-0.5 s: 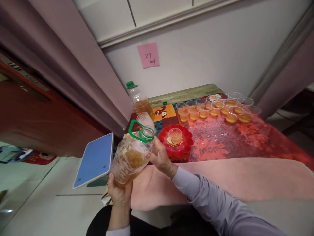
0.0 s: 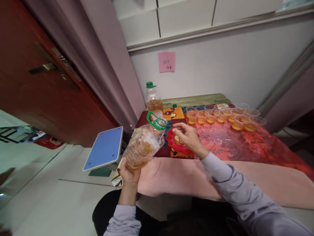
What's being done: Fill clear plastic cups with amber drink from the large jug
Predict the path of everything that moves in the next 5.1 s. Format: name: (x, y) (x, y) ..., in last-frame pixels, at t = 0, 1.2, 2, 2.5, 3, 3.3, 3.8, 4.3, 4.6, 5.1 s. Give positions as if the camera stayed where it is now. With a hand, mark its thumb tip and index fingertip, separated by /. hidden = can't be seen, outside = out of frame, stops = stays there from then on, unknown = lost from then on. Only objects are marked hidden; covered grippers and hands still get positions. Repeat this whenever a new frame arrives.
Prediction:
clear plastic cup: (179, 134) (223, 117) (225, 120) stops
clear plastic cup: hidden hidden hidden hidden (157, 116) (157, 114) (183, 128) (181, 134) stops
right hand: (173, 129)/(172, 126) (220, 119)/(225, 115) (203, 116)/(205, 110) (156, 120)/(154, 119) (159, 117)/(160, 119) (158, 116)/(159, 117) (185, 130)/(184, 132) (186, 137)/(183, 133) (177, 131)/(177, 125) (162, 145)/(163, 129)

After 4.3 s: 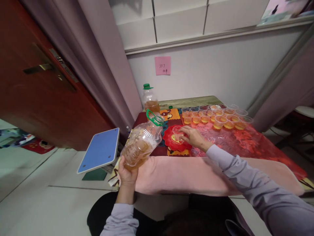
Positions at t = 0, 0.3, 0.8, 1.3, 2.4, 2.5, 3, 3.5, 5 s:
large open jug with green handle: (141, 144) (141, 144) (143, 144) (144, 147) (148, 143) (148, 143) (148, 142) stops
left hand: (123, 155)/(128, 148) (123, 155)/(128, 149) (123, 156)/(128, 149) (123, 155)/(123, 149) (132, 144)/(126, 143) (132, 144)/(125, 143) (132, 143)/(125, 142) (132, 141)/(125, 142) (132, 140)/(124, 141)
right hand: (181, 136)/(179, 133) (173, 129)/(173, 124) (160, 143)/(160, 129) (163, 138)/(159, 131) (168, 132)/(161, 131) (168, 132)/(161, 131) (170, 131)/(162, 131) stops

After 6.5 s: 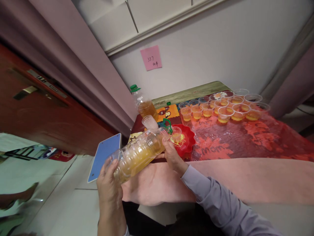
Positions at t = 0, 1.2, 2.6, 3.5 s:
left hand: (118, 158)/(113, 158) (118, 158)/(115, 157) (121, 160)/(123, 157) unknown
right hand: (163, 137)/(156, 138) (163, 137)/(156, 137) (162, 140)/(159, 132) (159, 149)/(159, 147)

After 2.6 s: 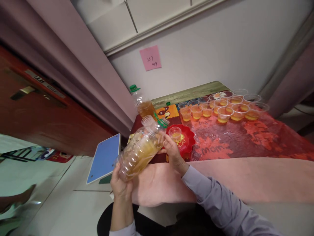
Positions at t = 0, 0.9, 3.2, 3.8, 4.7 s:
large open jug with green handle: (141, 151) hidden (132, 153) stops
clear plastic cup: (175, 135) (175, 135) (209, 118) stops
right hand: (162, 141)/(159, 133) (159, 150)/(159, 147) (200, 112)/(209, 105) (149, 127)/(150, 126) (146, 126)/(146, 126)

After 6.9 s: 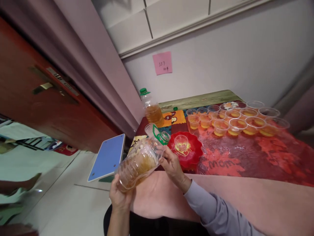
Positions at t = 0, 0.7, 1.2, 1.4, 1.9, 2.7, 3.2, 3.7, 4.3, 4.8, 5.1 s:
left hand: (118, 173)/(122, 168) (120, 169)/(121, 161) (122, 165)/(120, 160) (122, 165)/(120, 160) (124, 163)/(120, 160) (124, 163)/(119, 159) stops
right hand: (157, 159)/(155, 148) (163, 151)/(162, 142) (165, 147)/(159, 141) (165, 147)/(159, 141) (167, 145)/(159, 141) (168, 145)/(160, 141) stops

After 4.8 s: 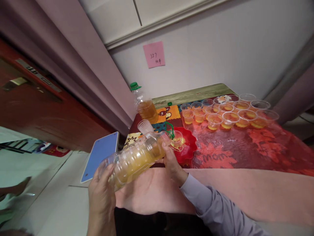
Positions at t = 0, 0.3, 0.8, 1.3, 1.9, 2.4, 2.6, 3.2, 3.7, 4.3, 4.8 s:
large open jug with green handle: (136, 160) (137, 160) (137, 160) (136, 160) (136, 160) (136, 160) (136, 160) (139, 157) (117, 158) (118, 157) (121, 157)
left hand: (116, 162)/(112, 158) (116, 162)/(111, 158) (115, 163)/(111, 158) (115, 163)/(110, 159) (115, 163)/(110, 159) (116, 163)/(111, 160) (116, 163)/(111, 160) (115, 164)/(114, 159) (113, 176)/(120, 164) stops
right hand: (163, 141)/(155, 139) (163, 142)/(155, 139) (163, 142)/(154, 140) (163, 142)/(155, 139) (163, 142)/(154, 139) (163, 142)/(154, 140) (163, 142)/(154, 140) (164, 142)/(157, 138) (155, 151)/(150, 146) (162, 141)/(163, 138) (172, 142)/(175, 131)

